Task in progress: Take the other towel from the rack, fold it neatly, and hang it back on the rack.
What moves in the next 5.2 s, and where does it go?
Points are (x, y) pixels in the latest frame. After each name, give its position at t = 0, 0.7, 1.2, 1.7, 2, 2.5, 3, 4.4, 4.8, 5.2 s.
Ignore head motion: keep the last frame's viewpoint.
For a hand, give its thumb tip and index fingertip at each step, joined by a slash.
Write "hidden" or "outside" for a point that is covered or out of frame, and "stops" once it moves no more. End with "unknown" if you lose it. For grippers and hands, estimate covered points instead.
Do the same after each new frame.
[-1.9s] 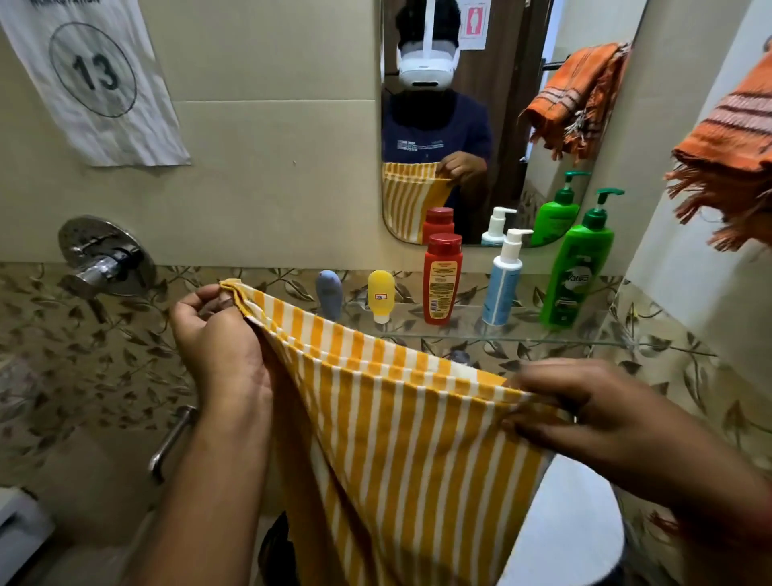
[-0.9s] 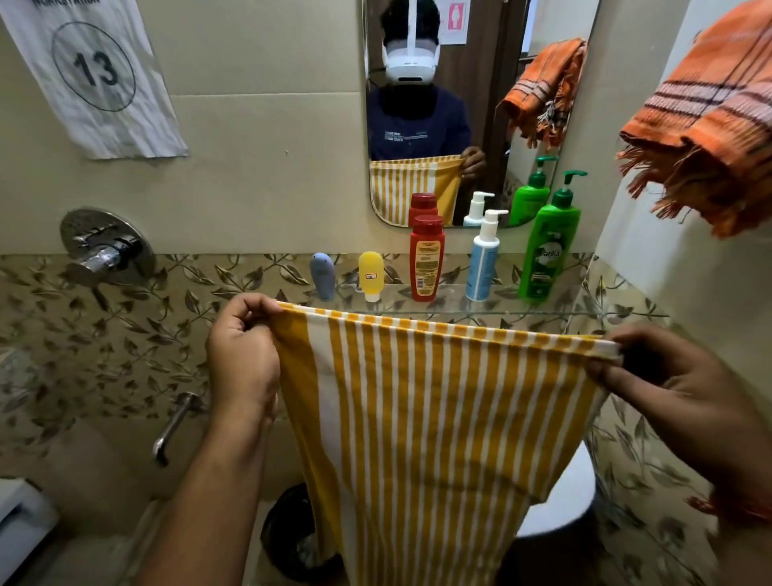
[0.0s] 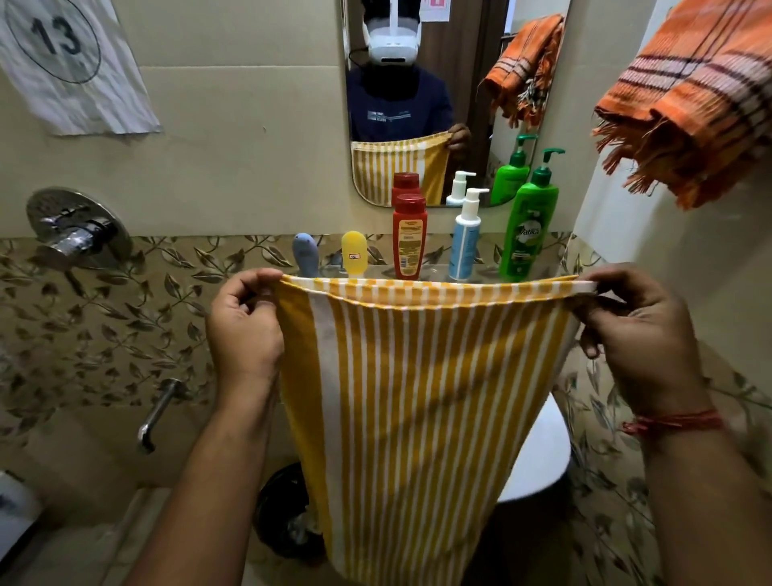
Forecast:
yellow and white striped towel: (416, 411) (410, 403) (408, 391) (401, 393) (398, 395) (388, 386) (396, 348) (418, 330) (434, 327) (421, 326)
left hand: (266, 295)/(277, 271) (264, 297)/(269, 289) (290, 288)/(299, 268) (379, 277)/(395, 260) (398, 284)/(421, 262) (395, 278)/(404, 258) (357, 263)/(365, 247) (353, 220)/(364, 211) (345, 210)/(355, 198) (343, 203)/(351, 192)
right hand: (568, 293)/(573, 283) (578, 299)/(587, 286) (573, 342)/(537, 321) (450, 316)/(431, 309) (419, 291)/(413, 285) (403, 274)/(415, 272) (444, 287)/(459, 304) (486, 225)/(498, 213) (483, 200)/(505, 185) (489, 200)/(506, 192)

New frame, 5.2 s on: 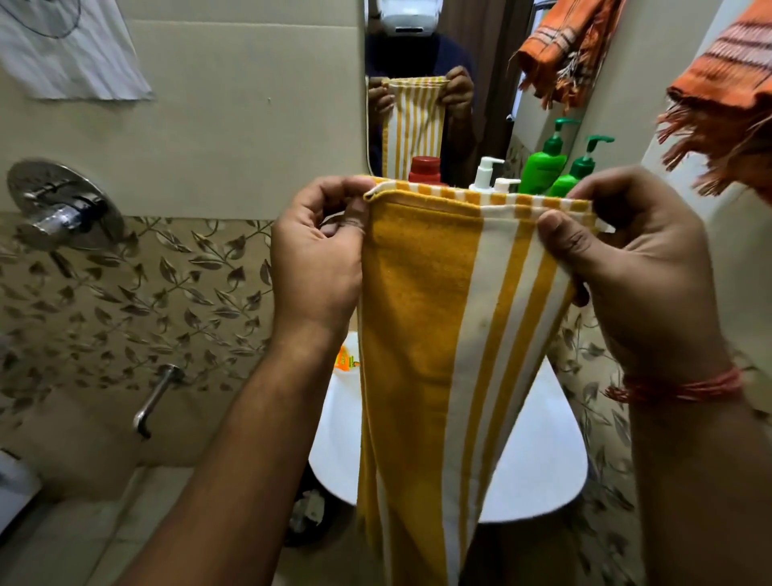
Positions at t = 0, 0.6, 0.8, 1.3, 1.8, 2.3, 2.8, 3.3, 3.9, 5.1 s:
yellow and white striped towel: (452, 356) (481, 359) (483, 336) (435, 401) (432, 397) (443, 395) (461, 398) (460, 378) (438, 375) (476, 351)
left hand: (361, 197)/(372, 184) (419, 301)/(417, 283) (422, 259)/(426, 247) (400, 323)/(418, 317) (429, 286)/(379, 241) (426, 299)/(389, 252) (431, 307)/(391, 241) (426, 300)/(404, 233) (433, 272)/(416, 224) (473, 238)/(481, 198)
right hand: (552, 205)/(576, 196) (559, 186)/(575, 175) (594, 256)/(537, 210) (484, 276)/(481, 268) (481, 327)/(479, 301) (485, 347)/(493, 310) (509, 315)/(537, 269) (504, 314)/(551, 245) (512, 288)/(548, 251) (568, 313)/(552, 275)

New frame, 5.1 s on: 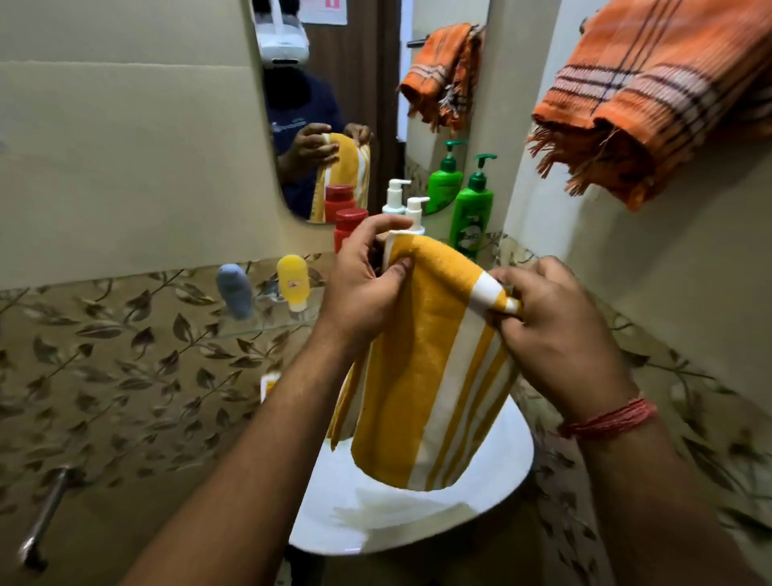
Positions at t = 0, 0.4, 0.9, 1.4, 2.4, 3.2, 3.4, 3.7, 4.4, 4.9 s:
yellow and white striped towel: (432, 362) (579, 284) outside outside outside outside outside outside outside outside
left hand: (408, 259)/(409, 221) (557, 127)/(586, 79) outside outside outside outside outside outside outside outside
right hand: (502, 311)/(482, 280) (722, 186)/(732, 143) unknown

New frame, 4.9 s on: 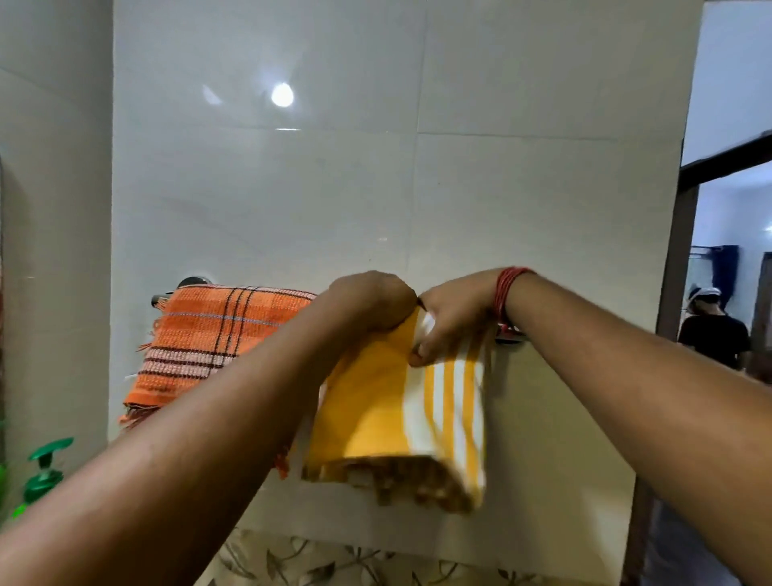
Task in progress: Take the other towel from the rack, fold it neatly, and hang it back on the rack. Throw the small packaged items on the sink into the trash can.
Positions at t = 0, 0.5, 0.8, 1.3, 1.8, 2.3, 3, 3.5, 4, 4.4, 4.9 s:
yellow and white striped towel: (408, 405) (400, 405) (409, 397) (405, 407) (422, 379) (422, 379) hidden hidden hidden hidden hidden
left hand: (405, 300)/(399, 317) (413, 277)/(402, 296) (407, 292)/(392, 311) (413, 330)/(394, 301) outside unknown
right hand: (412, 368)/(414, 353) (396, 358)/(404, 313) (405, 349)/(406, 330) (436, 348)/(440, 308) outside/(261, 576) outside unknown

